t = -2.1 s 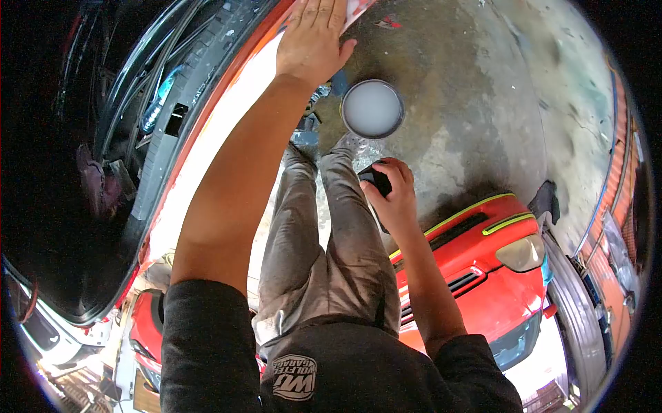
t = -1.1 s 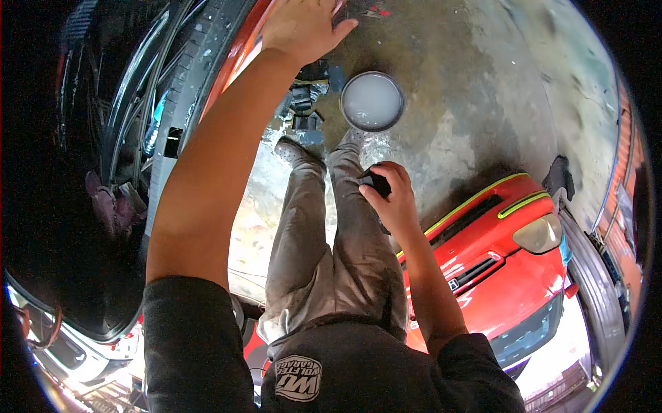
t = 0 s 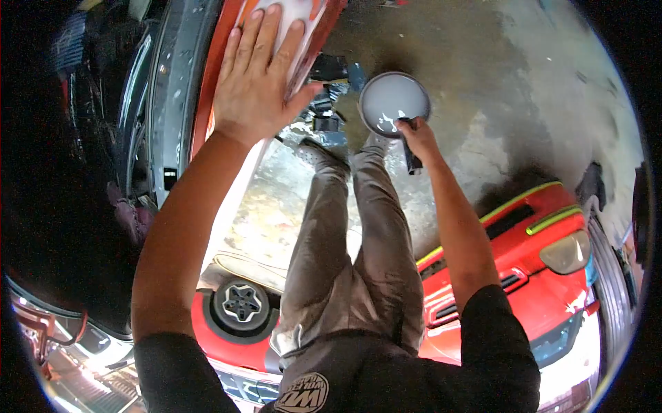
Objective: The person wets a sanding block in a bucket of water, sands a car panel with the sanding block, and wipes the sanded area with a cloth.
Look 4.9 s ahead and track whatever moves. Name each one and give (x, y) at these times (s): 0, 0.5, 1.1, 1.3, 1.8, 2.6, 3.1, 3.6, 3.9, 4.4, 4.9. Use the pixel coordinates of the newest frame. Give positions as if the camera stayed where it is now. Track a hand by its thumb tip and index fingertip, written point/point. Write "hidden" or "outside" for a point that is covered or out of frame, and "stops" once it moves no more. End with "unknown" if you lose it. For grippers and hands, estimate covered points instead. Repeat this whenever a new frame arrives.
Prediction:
black sanding block wrapped in sandpaper: (412, 150) (393, 113) (326, 26) outside (320, 30) (293, 7) outside (284, 32) (289, 24) (282, 43) outside
left hand: (316, 84)/(288, 19) (318, 82)/(282, 19) (284, 133)/(257, 80) stops
right hand: (396, 122)/(406, 123) (385, 111)/(393, 103) (302, 48)/(292, 21) (278, 23)/(270, 3) (299, 46)/(293, 24) (271, 31)/(272, 10) (274, 17)/outside (274, 47)/(269, 24) (275, 31)/(272, 11) (271, 42)/(270, 22) (271, 18)/outside

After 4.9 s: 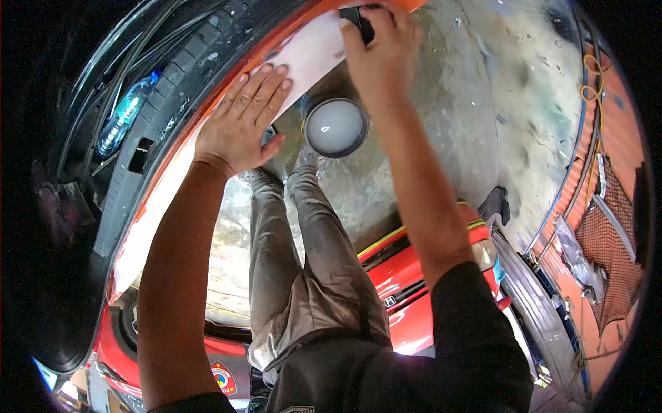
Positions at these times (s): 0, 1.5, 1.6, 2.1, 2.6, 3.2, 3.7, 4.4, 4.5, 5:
black sanding block wrapped in sandpaper: (369, 27) (374, 38) (357, 56) (379, 35) (374, 178) (360, 171) (344, 163) (272, 189) (259, 188) (223, 194)
right hand: (335, 34)/(348, 22) (337, 50)/(352, 35) (333, 55)/(347, 43) (352, 45)/(361, 26) (362, 162)/(368, 153) (320, 127)/(327, 122) (333, 143)/(335, 133) (247, 181)/(269, 144) (236, 179)/(269, 141) (212, 183)/(247, 163)

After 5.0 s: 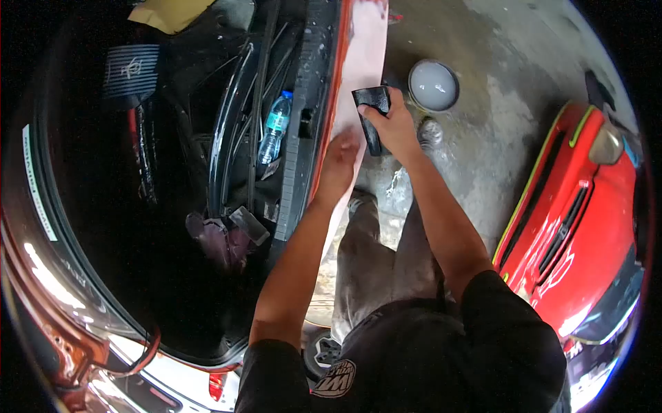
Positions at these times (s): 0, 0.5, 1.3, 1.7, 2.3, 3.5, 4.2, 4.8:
black sanding block wrapped in sandpaper: (374, 119) (384, 179) (377, 188) (372, 184) (374, 195) (560, 244) (573, 96) (420, 91)
left hand: (354, 144)/(350, 131) (366, 172)/(375, 164) (373, 184)/(372, 177) (362, 180)/(357, 172) (361, 187)/(368, 185) (562, 244)/(554, 222) (583, 69)/(534, 63) (403, 88)/(400, 121)
right hand: (362, 109)/(379, 95) (391, 176)/(398, 158) (382, 188)/(388, 171) (372, 192)/(393, 169) (370, 199)/(395, 176) (565, 250)/(579, 216) (589, 114)/(582, 91) unknown

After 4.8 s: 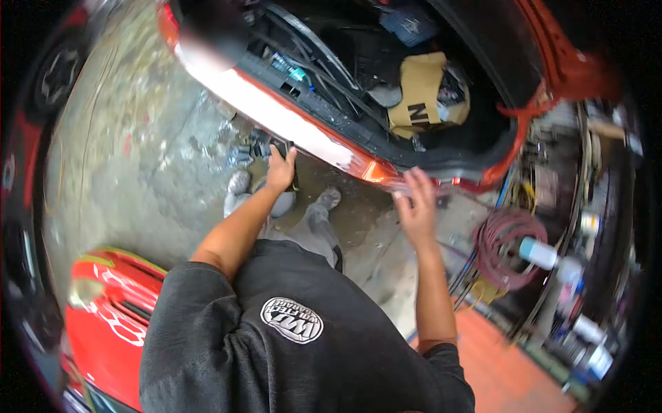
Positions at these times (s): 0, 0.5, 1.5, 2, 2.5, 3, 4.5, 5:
black sanding block wrapped in sandpaper: (289, 163) (315, 177) (318, 143) (289, 125) (279, 118) stops
left hand: (295, 151)/(271, 147) (317, 165)/(293, 168) (320, 132)/(303, 144) (294, 116)/(278, 128) (288, 111)/(274, 123) (288, 110)/(274, 123) (289, 111)/(268, 122) (288, 110)/(266, 121)
right hand: (398, 194)/(406, 173) (489, 161)/(492, 146) (501, 149)/(506, 130) (494, 147)/(501, 127) (494, 148)/(500, 127) (492, 147)/(498, 127) (494, 146)/(500, 126) (499, 148)/(505, 127)

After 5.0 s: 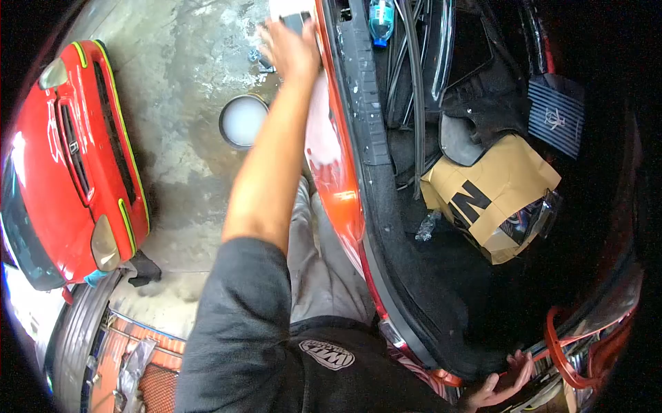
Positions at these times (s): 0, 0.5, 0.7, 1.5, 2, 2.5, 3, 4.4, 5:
black sanding block wrapped in sandpaper: (295, 31) (300, 52) (302, 60) (316, 122) (281, 140) (170, 156) (207, 135) (309, 82) (324, 122)
left hand: (316, 29)/(276, 21) outside (320, 46)/(278, 38) (336, 115)/(295, 99) (286, 132)/(271, 119) (167, 141)/(169, 136) (204, 120)/(203, 121) (241, 12)/(245, 16) outside
right hand: (496, 375)/(531, 358) (491, 371)/(530, 357) (495, 367)/(529, 353) (496, 368)/(531, 354) (312, 273)/(363, 232) (257, 39)/(298, 18) (206, 148)/(216, 122) (291, 87)/(300, 66) (302, 120)/(309, 98)

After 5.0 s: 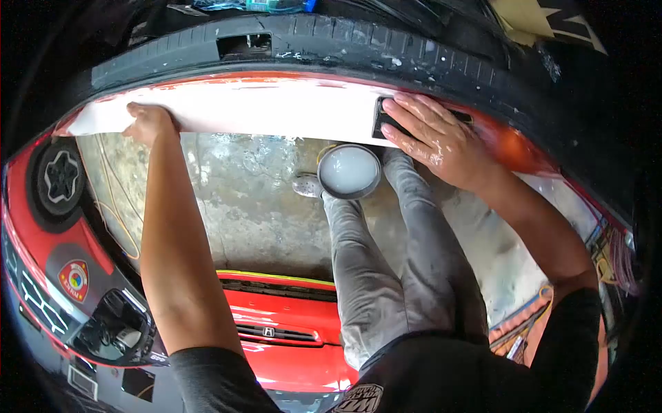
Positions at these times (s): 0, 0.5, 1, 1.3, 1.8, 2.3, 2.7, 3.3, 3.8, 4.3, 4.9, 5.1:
black sanding block wrapped in sandpaper: (416, 121) (401, 118) (330, 114) (163, 112) (151, 117) (149, 113) (106, 123) (118, 122) (124, 117) (125, 115) (112, 119) (200, 113)
left hand: (132, 103)/(132, 131) (133, 105)/(128, 137) (197, 192)/(186, 186) (254, 211)/(241, 201) (190, 219)/(188, 210) (173, 181)/(172, 169) (210, 208)/(210, 198) (208, 212)/(206, 199) (209, 209)/(205, 196) (194, 205)/(189, 192) (196, 213)/(190, 200) (199, 216)/(192, 202)
right hand: (400, 145)/(375, 125) (381, 137)/(358, 118) (320, 129)/(294, 113) (169, 125)/(150, 119) (157, 124)/(136, 121) (156, 125)/(138, 116) (118, 128)/(104, 121) (132, 126)/(114, 123) (136, 127)/(120, 121) (133, 125)/(116, 118) (114, 128)/(101, 121) (205, 120)/(179, 115)

